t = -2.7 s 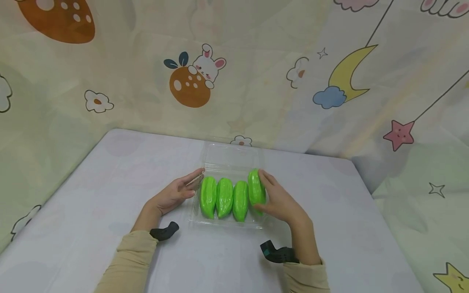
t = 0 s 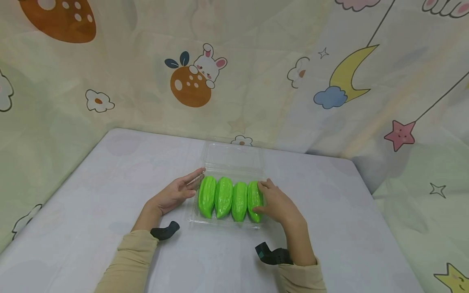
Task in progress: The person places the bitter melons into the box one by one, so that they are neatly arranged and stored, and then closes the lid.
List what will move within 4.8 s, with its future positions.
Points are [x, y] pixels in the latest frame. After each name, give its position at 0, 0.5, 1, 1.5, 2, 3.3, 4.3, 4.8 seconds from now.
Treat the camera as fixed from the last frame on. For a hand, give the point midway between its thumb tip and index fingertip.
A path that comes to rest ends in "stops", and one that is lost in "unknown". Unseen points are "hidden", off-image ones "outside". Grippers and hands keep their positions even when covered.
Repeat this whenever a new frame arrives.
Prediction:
right hand: [257, 197] [255, 199] [255, 199] [273, 179] [273, 172] [262, 171] [267, 166] [268, 168]

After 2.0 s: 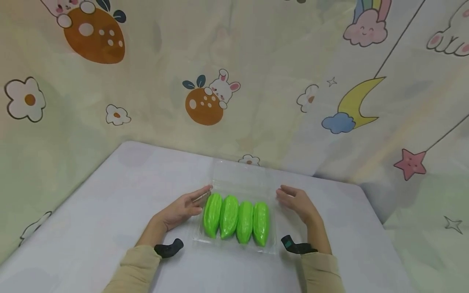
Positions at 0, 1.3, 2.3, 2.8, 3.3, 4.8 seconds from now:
left hand: [208, 200] [208, 199] [208, 198] [208, 198] [208, 198] [208, 188]
right hand: [280, 191] [269, 189] [274, 184] [275, 187] [277, 185] [278, 201]

